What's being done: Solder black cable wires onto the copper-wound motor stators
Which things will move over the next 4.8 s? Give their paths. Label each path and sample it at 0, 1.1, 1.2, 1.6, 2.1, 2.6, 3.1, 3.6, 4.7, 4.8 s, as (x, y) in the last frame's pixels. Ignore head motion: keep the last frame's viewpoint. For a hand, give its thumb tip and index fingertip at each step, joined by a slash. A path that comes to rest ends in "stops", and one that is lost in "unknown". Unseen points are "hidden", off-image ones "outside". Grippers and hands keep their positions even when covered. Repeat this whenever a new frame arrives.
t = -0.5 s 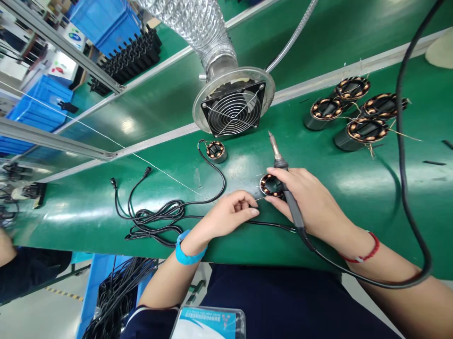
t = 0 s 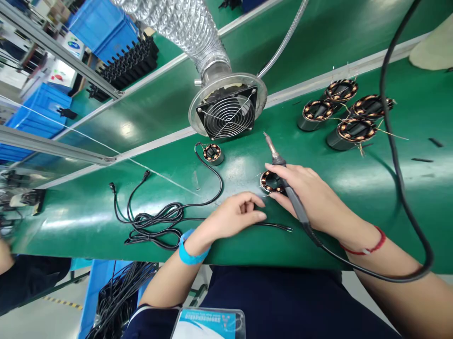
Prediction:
soldering iron: (290, 191) (298, 200) (298, 200) (301, 203) (327, 202) (325, 214) (324, 210) (315, 206) (283, 187) (284, 188)
thin solder wire: (134, 162) (127, 160) (127, 156) (128, 159) (147, 154) (152, 156) (156, 157) (154, 156) (163, 144) (163, 139)
left hand: (267, 214)/(266, 211) (251, 199)/(246, 198) (255, 195)/(249, 198) (274, 204)/(264, 206) (254, 180)/(250, 185) (254, 179)/(250, 183) (253, 178)/(250, 183) (253, 178)/(251, 182) (252, 182)/(253, 186) (252, 183)/(254, 188)
right hand: (272, 190)/(265, 170) (270, 203)/(264, 177) (269, 203)/(263, 175) (270, 202)/(267, 180) (294, 194)/(292, 175) (297, 205)/(291, 195) (297, 204)/(293, 189) (282, 194)/(275, 164) (260, 184)/(259, 159) (260, 184)/(258, 159)

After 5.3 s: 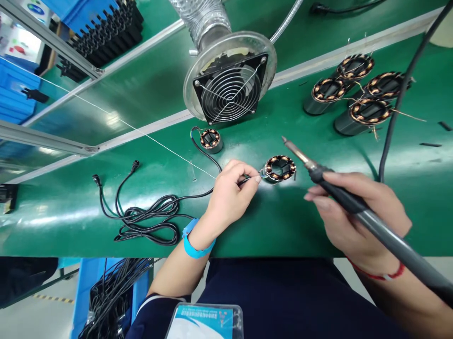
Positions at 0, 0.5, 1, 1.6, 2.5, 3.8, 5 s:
soldering iron: (350, 204) (350, 234) (348, 232) (335, 196) (301, 191) (356, 236) (333, 199)
black power cable: (147, 224) (154, 222) (154, 222) (152, 225) (147, 226) (156, 224) (157, 223)
thin solder wire: (145, 135) (153, 142) (153, 144) (148, 141) (161, 129) (161, 139) (164, 138)
left hand: (255, 178)/(258, 182) (257, 179)/(258, 182) (258, 177)/(258, 182) (257, 176)/(258, 181) (263, 179)/(268, 181) stops
right hand: (310, 195)/(319, 173) (311, 217)/(307, 213) (309, 216)/(305, 211) (292, 178)/(288, 147) (274, 180)/(270, 155) (314, 218)/(314, 207) (292, 180)/(284, 153)

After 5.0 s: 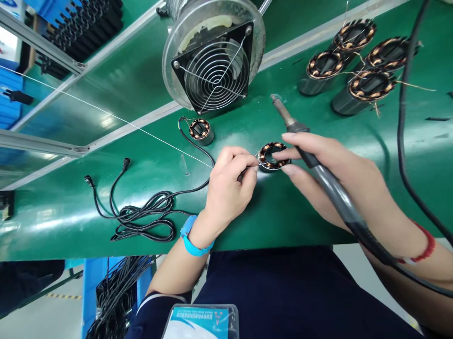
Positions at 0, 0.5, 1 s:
soldering iron: (329, 184) (296, 161) (297, 169)
copper-wound motor stator: (273, 157) (271, 159) (275, 167)
thin solder wire: (142, 129) (126, 136) (130, 142)
left hand: (251, 165)/(260, 170) (249, 169)/(249, 162) (266, 167)/(254, 171)
right hand: (285, 166)/(274, 137) (268, 162)/(259, 132) (267, 174)/(257, 145)

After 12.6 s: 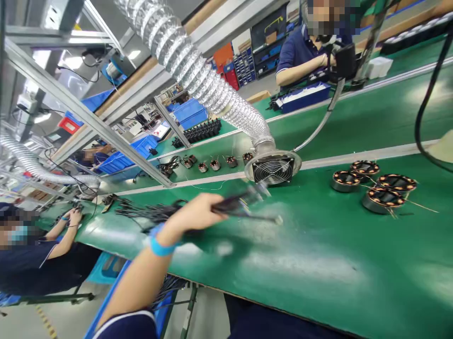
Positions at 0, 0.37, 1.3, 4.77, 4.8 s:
bundle of black cables: (170, 215) (203, 226) (205, 220) (204, 228) (204, 227)
clear plastic wrap: hidden hidden (285, 208) (217, 152) (217, 152)
left hand: (223, 213)/(220, 213) (284, 256)/(276, 246) (284, 221)/(278, 228) (199, 218)/(201, 218) (198, 216)/(200, 216)

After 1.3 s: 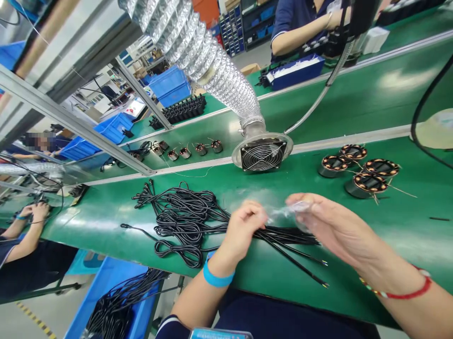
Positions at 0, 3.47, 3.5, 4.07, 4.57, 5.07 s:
soldering iron: hidden hidden hidden hidden (401, 207) (312, 201)
thin solder wire: (177, 173) (177, 173) (177, 173) (177, 173) (211, 162) (195, 153)
bundle of black cables: (185, 218) (187, 224) (186, 223) (192, 209) stops
clear plastic wrap: (287, 213) (199, 135) stops
copper-wound motor stator: (365, 186) (365, 186) (365, 186) (365, 186) (362, 183) (299, 188)
left hand: (275, 216)/(267, 221) (182, 209)/(185, 209) (181, 208)/(184, 207) (229, 211)/(238, 205) (266, 218)/(264, 220) (274, 222)/(275, 229)

